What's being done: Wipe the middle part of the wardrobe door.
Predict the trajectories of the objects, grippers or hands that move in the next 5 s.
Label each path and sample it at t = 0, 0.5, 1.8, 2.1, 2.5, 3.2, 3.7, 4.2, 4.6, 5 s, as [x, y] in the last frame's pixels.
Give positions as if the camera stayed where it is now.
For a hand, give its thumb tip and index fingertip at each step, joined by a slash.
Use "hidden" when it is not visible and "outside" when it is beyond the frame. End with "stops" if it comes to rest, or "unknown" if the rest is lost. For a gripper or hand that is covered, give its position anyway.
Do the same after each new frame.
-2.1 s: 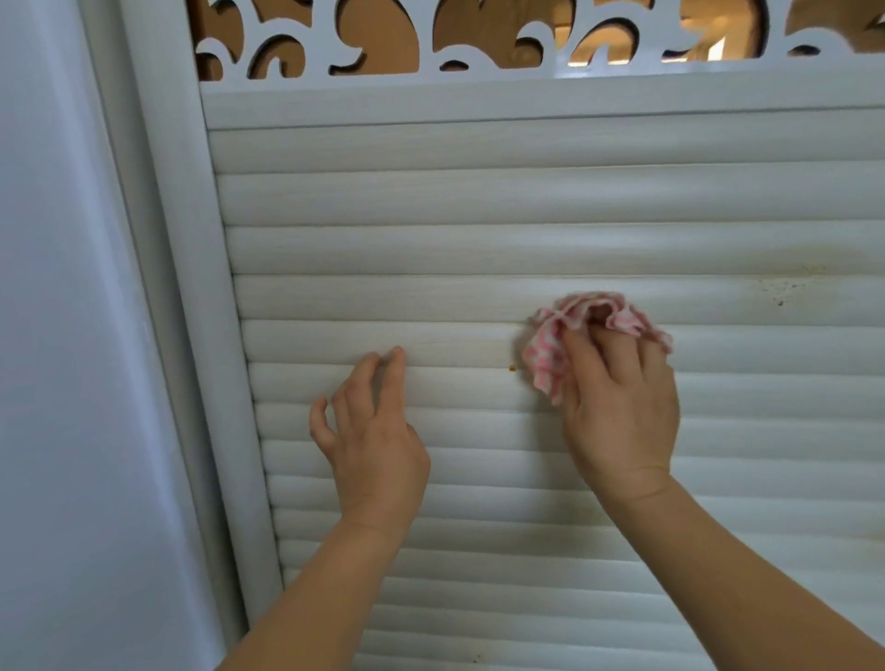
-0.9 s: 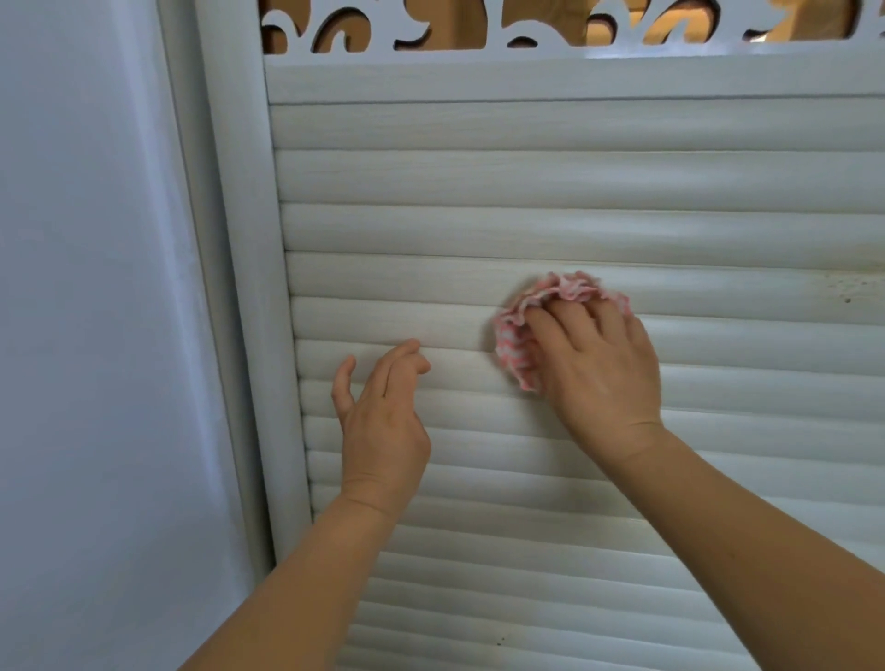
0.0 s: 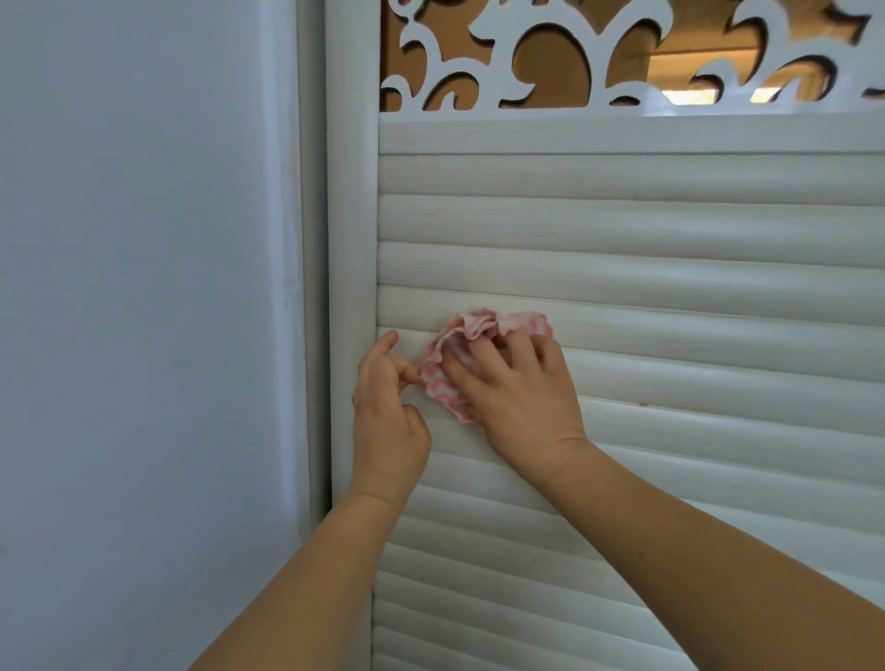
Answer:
pink and white cloth: [477, 350] [560, 407] [620, 404] [749, 432] [631, 426] outside [695, 382] [831, 380] [787, 327] outside
left hand: [390, 415]/[420, 380] [409, 439]/[450, 354] [514, 430]/[539, 357] [497, 433]/[541, 355] [515, 427]/[540, 356] [506, 427]/[535, 357] [525, 430]/[534, 362] [668, 404]/[693, 320] [683, 382]/[710, 297] [646, 404]/[694, 314]
right hand: [478, 372]/[455, 337] [566, 425]/[545, 410] [616, 416]/[610, 401] [729, 440]/[723, 422] [617, 445]/[606, 430] [858, 476]/[856, 458] [696, 428]/[677, 361] [781, 426]/[797, 361] [744, 370]/[742, 316] [854, 373]/[863, 346]

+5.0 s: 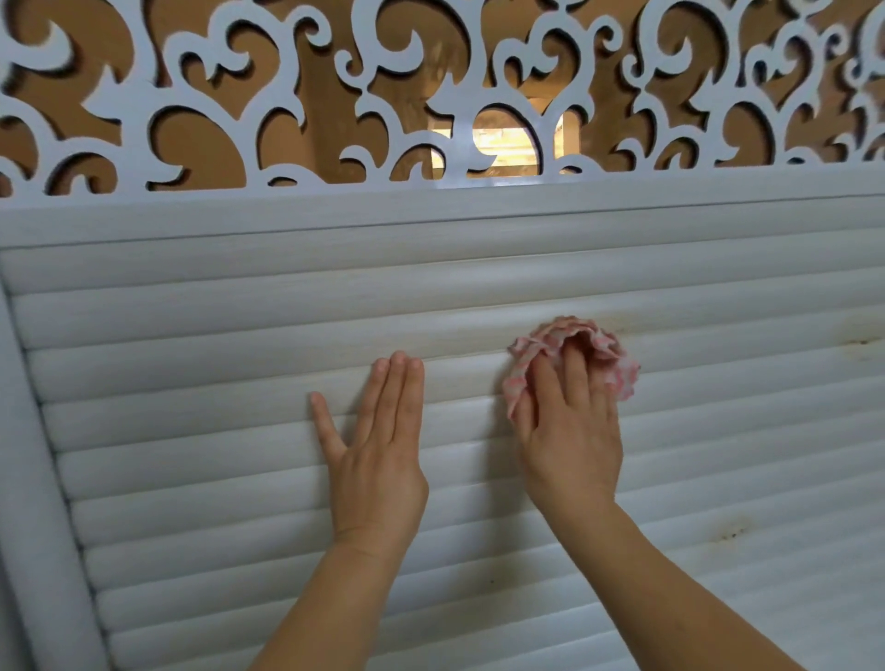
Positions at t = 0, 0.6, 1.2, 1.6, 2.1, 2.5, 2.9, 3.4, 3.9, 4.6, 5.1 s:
pink and white cloth: [567, 353] [586, 309] [516, 320] [684, 307] [586, 312] [643, 308] [747, 332] [537, 360] [728, 341] [446, 357] [689, 352]
left hand: [380, 457]/[404, 362] [374, 450]/[402, 364] [373, 438]/[400, 374] [378, 433]/[401, 373] [391, 436]/[404, 374] [452, 403]/[424, 354] [462, 399]/[422, 356] [445, 404]/[423, 357] [441, 421]/[423, 363] [412, 418]/[381, 357] [404, 456]/[394, 360]
right hand: [525, 385]/[536, 358] [554, 331]/[566, 299] [498, 352]/[491, 307] [666, 315]/[678, 287] [551, 330]/[565, 299] [611, 337]/[624, 293] [710, 344]/[719, 329] [524, 374]/[512, 348] [716, 357]/[710, 332] [434, 396]/[419, 369] [686, 364]/[676, 334]

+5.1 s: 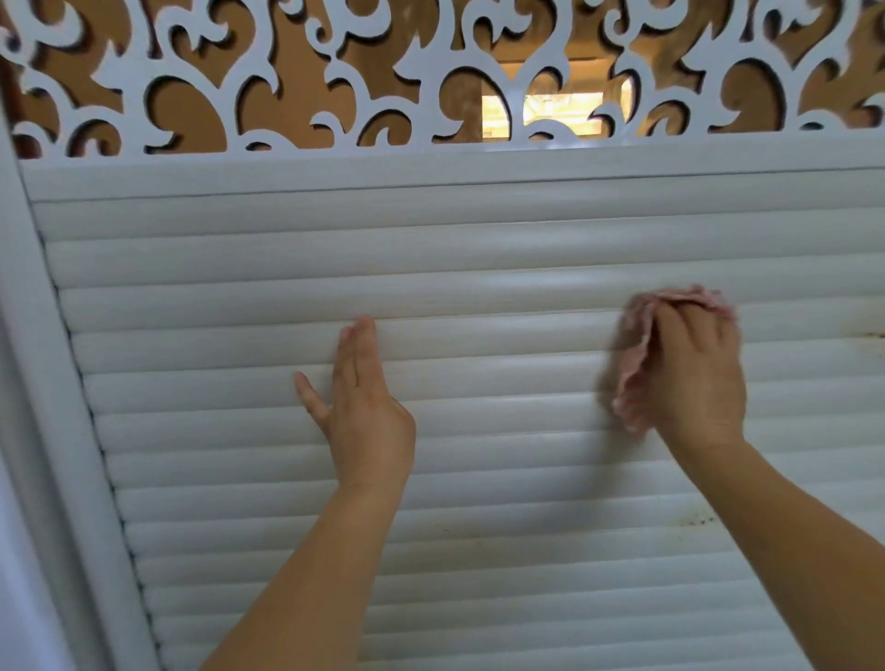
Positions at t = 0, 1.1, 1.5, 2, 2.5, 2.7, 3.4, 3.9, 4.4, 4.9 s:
pink and white cloth: [664, 332] [679, 369] [792, 364] [771, 324] [858, 319] [818, 323] outside outside outside [787, 365]
left hand: [362, 406]/[355, 318] [492, 398]/[495, 303] [585, 376]/[608, 304] [610, 384]/[591, 326] [652, 388]/[639, 324] [730, 384]/[727, 314] [716, 372]/[716, 313] [716, 370]/[714, 311] [715, 366]/[718, 309] [709, 366]/[720, 310]
right hand: [658, 344]/[654, 313] [629, 394]/[642, 370] [739, 366]/[764, 346] [734, 368]/[749, 322] [815, 327]/[839, 300] [778, 345]/[779, 320] outside outside outside [770, 386]/[765, 357]

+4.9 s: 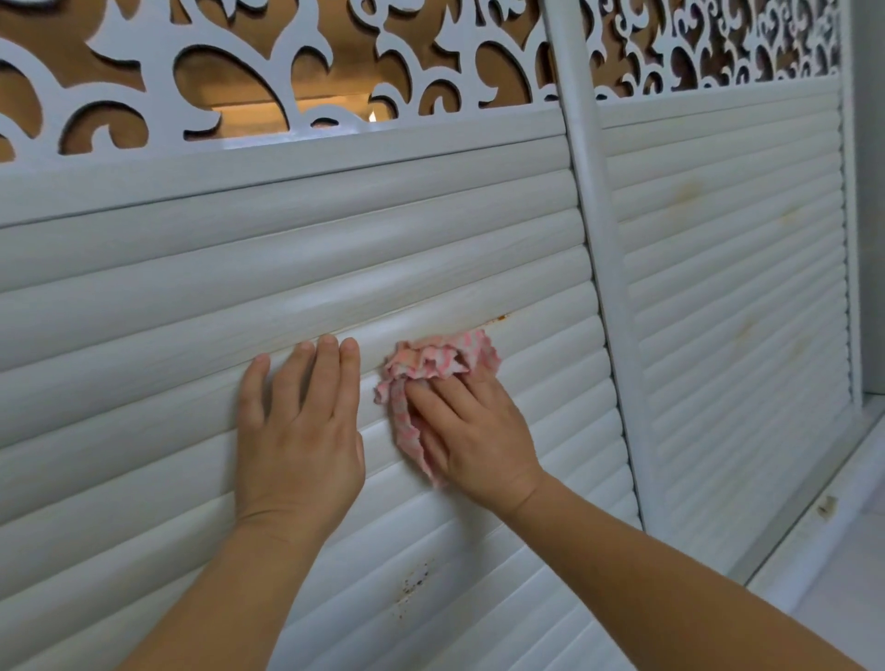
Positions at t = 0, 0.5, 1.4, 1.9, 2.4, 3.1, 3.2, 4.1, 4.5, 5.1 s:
pink and white cloth: [429, 376] [560, 315] [573, 312] [531, 324] [518, 318] [479, 305] [448, 340] [537, 274] [554, 311] [448, 398]
left hand: [334, 414]/[332, 342] [328, 415]/[329, 341] [328, 416]/[327, 341] [333, 417]/[327, 343] [327, 418]/[329, 342] [331, 419]/[325, 345] [330, 423]/[326, 345] [328, 417]/[329, 342] [330, 417]/[327, 342] [313, 418]/[328, 345]
right hand: [420, 405]/[410, 374] [545, 321]/[540, 308] [598, 263]/[587, 260] [502, 379]/[505, 304] [528, 330]/[534, 314] [453, 338]/[463, 291] [428, 388]/[421, 334] [539, 325]/[539, 266] [526, 358]/[548, 306] [479, 432]/[459, 401]

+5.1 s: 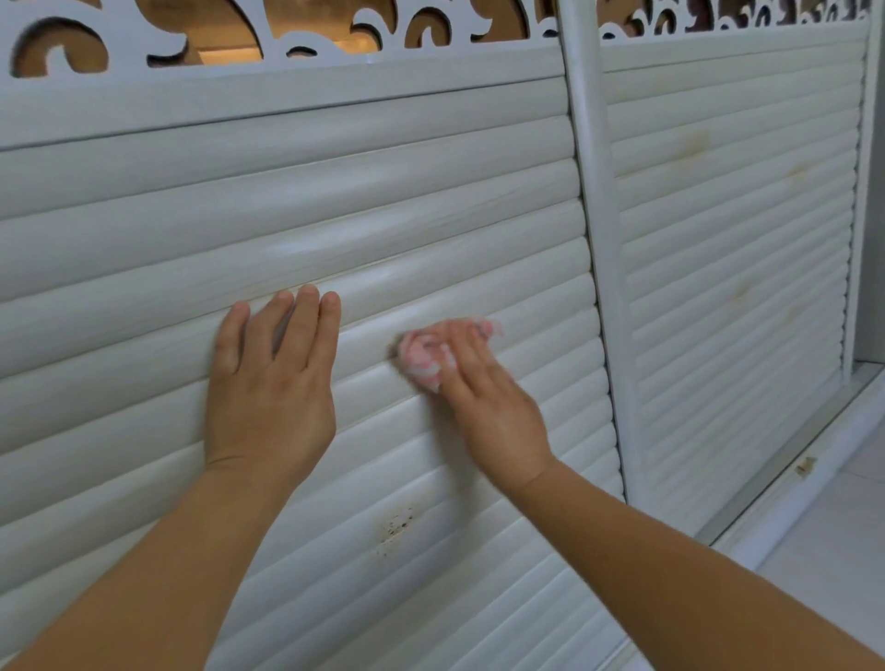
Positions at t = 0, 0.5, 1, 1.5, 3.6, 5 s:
pink and white cloth: [436, 351] [559, 307] [336, 438] [432, 405] [161, 352] outside
left hand: [298, 366]/[312, 294] [302, 372]/[314, 295] [242, 491]/[259, 412] [168, 577]/[196, 463] outside outside
right hand: [465, 384]/[447, 355] [559, 349]/[554, 336] [347, 481]/[341, 430] [462, 426]/[437, 403] [186, 395]/[178, 347] outside

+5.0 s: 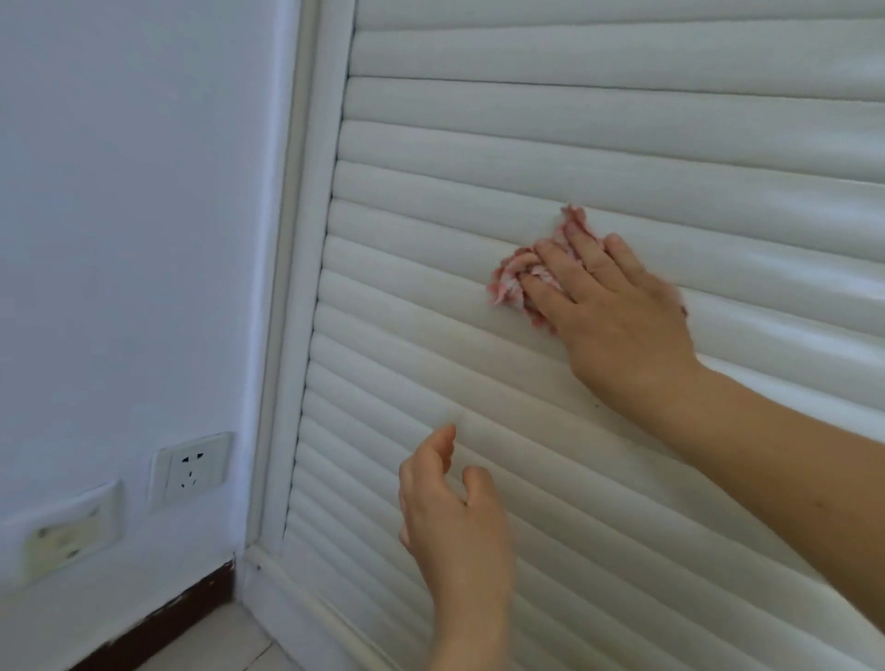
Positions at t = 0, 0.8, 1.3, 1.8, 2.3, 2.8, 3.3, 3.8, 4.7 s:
pink and white cloth: [546, 274] [429, 339] [480, 415] [497, 445] [649, 487] [626, 477] [557, 441] [635, 426] [700, 434]
left hand: [464, 469]/[458, 421] [416, 469]/[403, 425] [450, 532]/[439, 444] [460, 522]/[444, 442] [504, 550]/[507, 439] [504, 543]/[505, 440] [507, 537]/[509, 440] [508, 532]/[505, 438] [508, 526]/[503, 436]
right hand: [562, 301]/[540, 281] [436, 367]/[438, 344] [502, 438]/[487, 426] [507, 469]/[502, 436] [684, 521]/[645, 469] [621, 528]/[641, 424] [555, 467]/[566, 398] [660, 418]/[648, 377] [716, 427]/[715, 374]

